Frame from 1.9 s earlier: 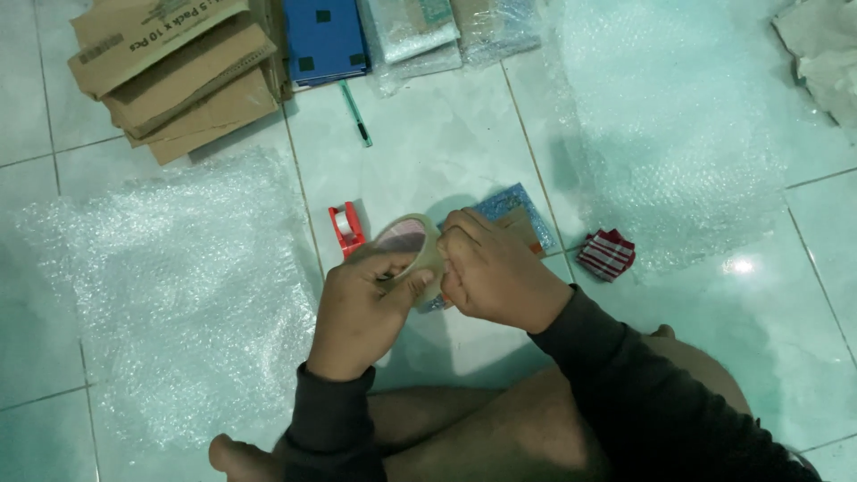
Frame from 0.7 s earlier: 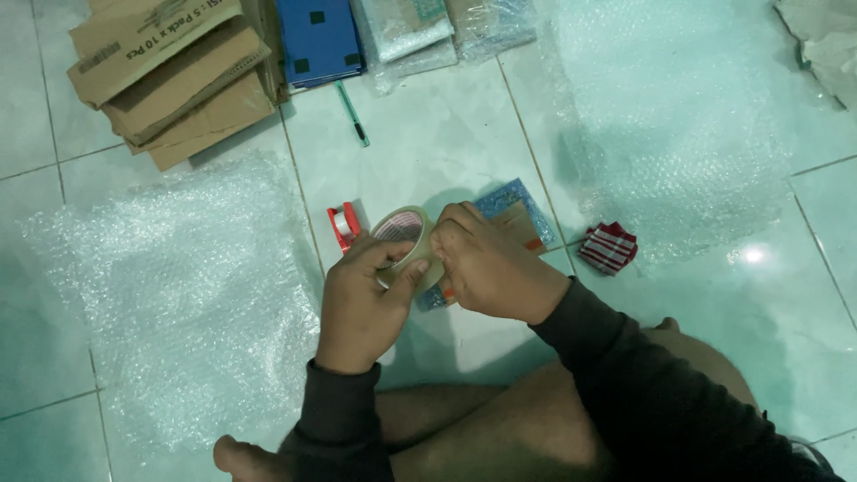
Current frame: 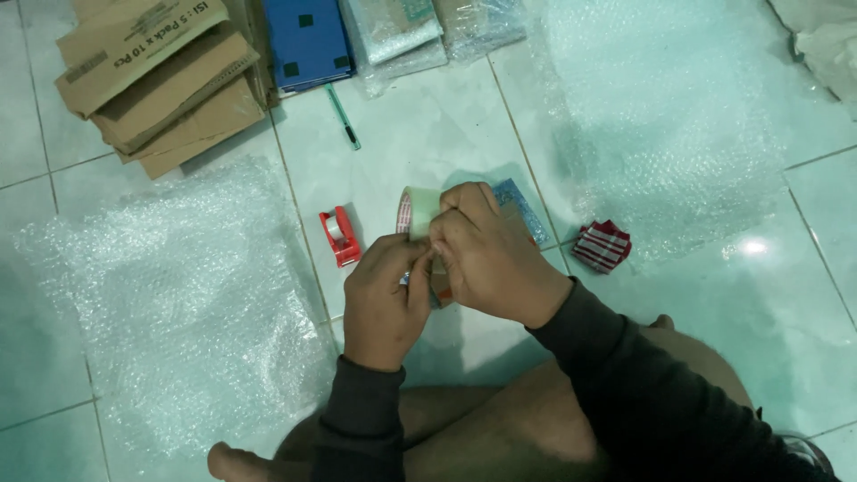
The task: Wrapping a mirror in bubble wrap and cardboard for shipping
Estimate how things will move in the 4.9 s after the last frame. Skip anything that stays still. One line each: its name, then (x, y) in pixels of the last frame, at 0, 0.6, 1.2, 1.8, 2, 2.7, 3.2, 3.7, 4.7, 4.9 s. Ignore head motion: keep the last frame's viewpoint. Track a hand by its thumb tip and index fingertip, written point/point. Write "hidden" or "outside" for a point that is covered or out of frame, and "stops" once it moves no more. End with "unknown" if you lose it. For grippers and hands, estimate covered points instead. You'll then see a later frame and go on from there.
roll of clear packing tape: (424, 221) (428, 227) (424, 228) (418, 229) (417, 228) (421, 238) (426, 248) (413, 258) (441, 281) (445, 277)
left hand: (426, 250)/(433, 249) (420, 242)/(429, 244) (417, 238)/(425, 242) (417, 242)/(426, 236) (414, 243)/(420, 231) (426, 255)/(404, 210) (422, 254)/(420, 232) (403, 245)/(408, 238) (440, 255)/(448, 249) (439, 252)/(448, 245)
right hand: (432, 233)/(440, 246) (430, 238)/(434, 237) (440, 239)/(438, 219) (431, 249)/(435, 229) (432, 243)/(427, 222) (432, 237)/(436, 232) (439, 243)/(443, 238) (423, 253)/(435, 176) (448, 217)/(440, 231) (445, 220)/(440, 240)

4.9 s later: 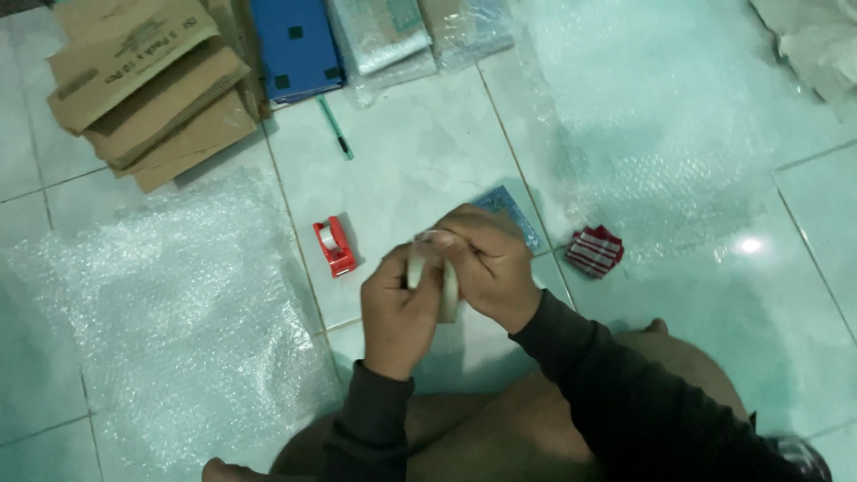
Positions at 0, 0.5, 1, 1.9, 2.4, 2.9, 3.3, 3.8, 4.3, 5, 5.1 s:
roll of clear packing tape: (434, 284) (482, 258) (631, 197) (621, 191) (621, 442) outside outside outside outside outside outside
mirror wrapped in bubble wrap and cardboard: (503, 217) (503, 217) (476, 252) (488, 256) (478, 392) outside outside outside outside outside outside
left hand: (428, 259)/(438, 252) (505, 289)/(456, 230) (465, 263)/(443, 191) (479, 249)/(461, 224) (440, 405)/(423, 377) outside outside outside outside outside outside
right hand: (432, 227)/(427, 247) (513, 181)/(496, 199) (715, 104)/(646, 134) (684, 93)/(625, 132) (636, 357)/(616, 367) outside outside outside outside outside outside

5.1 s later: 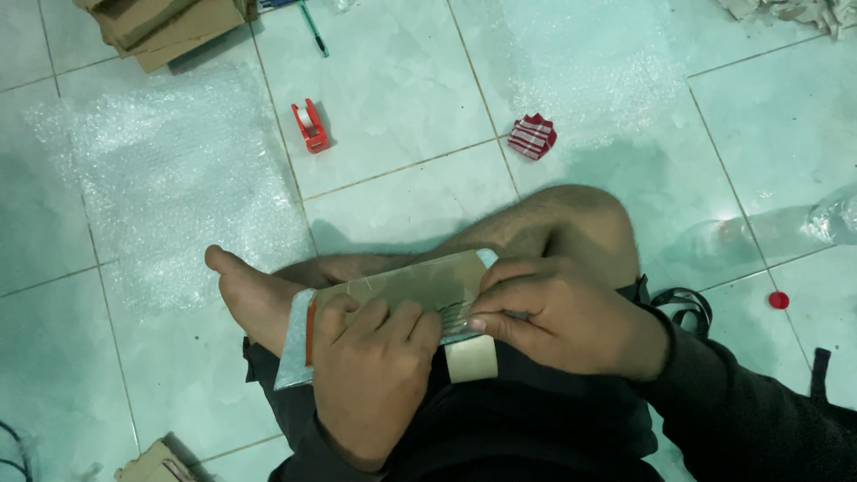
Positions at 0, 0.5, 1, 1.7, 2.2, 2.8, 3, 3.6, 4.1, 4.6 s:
mirror wrapped in bubble wrap and cardboard: (399, 297) (394, 308) (397, 306) (397, 321) (399, 308) (399, 302) (398, 300) (389, 296) stops
left hand: (420, 324)/(422, 335) (421, 335)/(421, 346) (424, 335)/(423, 348) (419, 350)/(420, 356) (415, 335)/(411, 347) (406, 326)/(409, 330) (405, 328)/(407, 333) (397, 321)/(401, 332) (405, 324)/(410, 329) (415, 319)/(415, 331)
right hand: (480, 328)/(472, 325) (468, 315)/(476, 322) (469, 316)/(468, 319) (460, 327)/(474, 323) (465, 331)/(468, 331) (479, 386)/(483, 380) (474, 376)/(481, 369) (460, 346)/(466, 334) (467, 333)/(473, 321) (470, 277)/(468, 275)

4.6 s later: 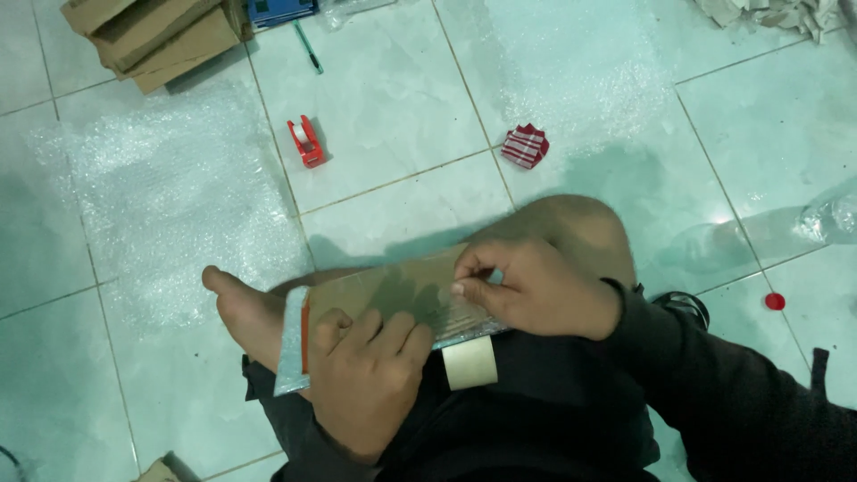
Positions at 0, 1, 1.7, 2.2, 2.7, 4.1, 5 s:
roll of clear packing tape: (470, 363) (450, 193) (430, 198) (429, 197) (421, 197) (417, 130) (411, 158)
mirror wrapped in bubble wrap and cardboard: (391, 308) (368, 127) (360, 145) (361, 142) (355, 145) (358, 115) (343, 93)
left hand: (412, 332)/(411, 345) (381, 135)/(384, 148) (363, 154)/(365, 170) (362, 141)/(371, 188) (358, 145)/(365, 188) (342, 75)/(354, 81) (325, 56)/(336, 67)
right hand: (465, 289)/(464, 288) (437, 107)/(441, 107) (416, 128)/(417, 84) (391, 145)/(409, 90) (406, 136)/(409, 93) (412, 116)/(412, 123) (404, 168)/(407, 158)

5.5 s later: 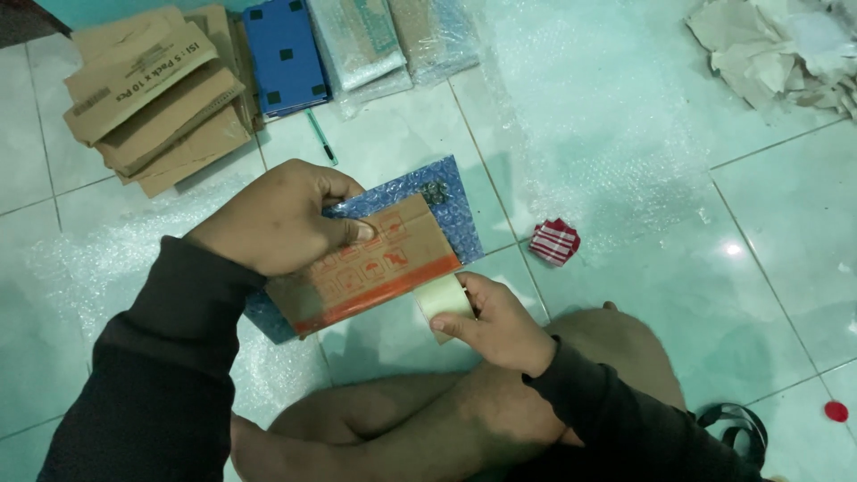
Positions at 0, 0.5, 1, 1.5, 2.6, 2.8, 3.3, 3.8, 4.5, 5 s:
roll of clear packing tape: (445, 307) (465, 301) (460, 292) (440, 251) (429, 282) (430, 288) (427, 292) (429, 297) (433, 304) (437, 305)
mirror wrapped in bubble wrap and cardboard: (364, 254) (389, 289) (404, 268) (381, 271) (392, 275) (394, 295) stops
green utility knife: (321, 137) (321, 137) (321, 137) (321, 137) (321, 137) (321, 137) (321, 137) (321, 153) (415, 186) (428, 215)
left hand: (347, 230)/(362, 229) (379, 255)/(387, 226) (413, 306)/(406, 263) (386, 246)/(392, 231) (392, 263)/(385, 262) (409, 271)/(410, 274) (420, 264)/(426, 261) (424, 262)/(434, 273) (429, 271)/(427, 276) (438, 275)/(430, 278)
right hand: (433, 324)/(434, 294) (463, 319)/(455, 286) (446, 284)/(445, 264) (448, 262)/(454, 228) (436, 272)/(439, 262) (433, 275)/(436, 267) (347, 176)/(358, 165) (340, 166)/(345, 168) (439, 173)/(470, 184) (451, 204)/(472, 202)

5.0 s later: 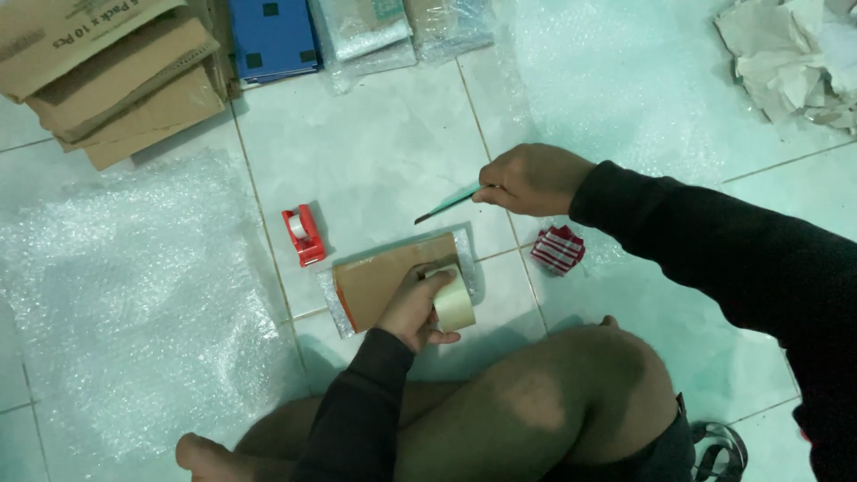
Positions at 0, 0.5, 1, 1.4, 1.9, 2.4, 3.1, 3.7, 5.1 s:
roll of clear packing tape: (450, 299) (450, 299) (452, 299) (450, 300) (453, 300) (452, 300) (451, 299) (452, 297) (361, 248)
green utility knife: (451, 202) (453, 233) (452, 239) (451, 242) (455, 243) (454, 243) (454, 245) (460, 243) (453, 177)
left hand: (458, 268)/(440, 267) (460, 270)/(441, 267) (459, 271)/(441, 268) (460, 271)/(441, 268) (460, 271)/(441, 269) (461, 271)/(440, 270) (459, 271)/(443, 273) (461, 273)/(442, 274) (352, 227)/(327, 218)
right hand: (479, 193)/(499, 192) (474, 227)/(491, 218) (473, 232)/(498, 224) (467, 235)/(492, 226) (476, 235)/(500, 227) (475, 233)/(498, 229) (473, 235)/(499, 229) (475, 235)/(501, 229) (456, 233)/(447, 198)

